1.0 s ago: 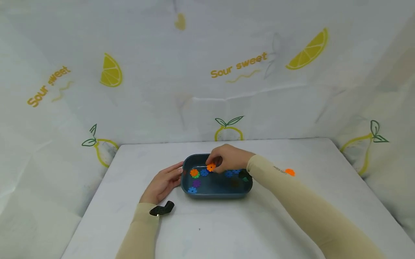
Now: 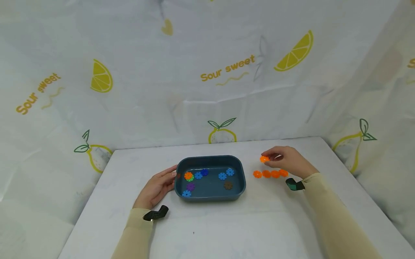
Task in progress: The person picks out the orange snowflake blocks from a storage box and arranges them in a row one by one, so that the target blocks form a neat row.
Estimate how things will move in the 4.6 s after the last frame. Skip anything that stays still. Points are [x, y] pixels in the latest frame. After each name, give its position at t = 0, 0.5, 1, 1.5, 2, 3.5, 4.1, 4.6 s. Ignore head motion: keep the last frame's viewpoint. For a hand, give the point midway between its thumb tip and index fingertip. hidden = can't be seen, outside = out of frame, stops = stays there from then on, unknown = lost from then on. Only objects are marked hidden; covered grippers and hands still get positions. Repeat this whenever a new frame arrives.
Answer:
orange snowflake block: [265, 159] [287, 166] [293, 169] [292, 169] [292, 169] [287, 170] stops
right hand: [269, 160] [291, 168] [297, 171] [297, 171] [296, 171] [199, 170] [190, 172] [188, 174]

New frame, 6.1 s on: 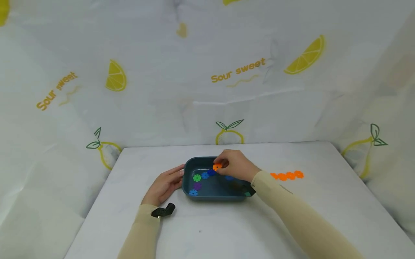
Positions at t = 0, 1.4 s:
orange snowflake block: [217, 167] [298, 165]
right hand: [220, 169] [301, 167]

